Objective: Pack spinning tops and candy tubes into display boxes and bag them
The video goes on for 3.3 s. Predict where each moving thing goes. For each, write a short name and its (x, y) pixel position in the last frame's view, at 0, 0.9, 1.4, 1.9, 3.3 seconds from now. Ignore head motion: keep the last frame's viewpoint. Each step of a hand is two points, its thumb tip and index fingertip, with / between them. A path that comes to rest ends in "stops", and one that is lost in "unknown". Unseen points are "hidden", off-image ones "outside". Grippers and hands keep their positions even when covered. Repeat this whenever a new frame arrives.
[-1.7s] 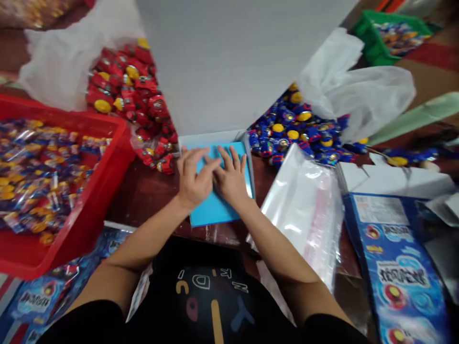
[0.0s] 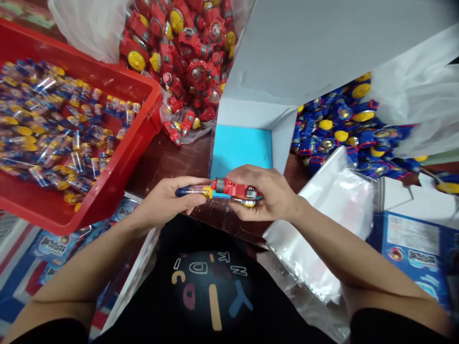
red spinning top toy with yellow cap: (237, 191) (248, 192) (257, 190) (259, 164) (234, 126)
blue and yellow candy tube: (194, 191) (204, 183) (211, 189) (219, 171) hidden
left hand: (207, 196)/(211, 182) (217, 192)/(221, 184) (220, 197)/(223, 191) (217, 177)/(221, 163) (125, 131)/(119, 131)
right hand: (227, 205)/(222, 180) (235, 206)/(231, 181) (238, 213)/(248, 170) (241, 180)/(248, 160) (163, 142)/(165, 125)

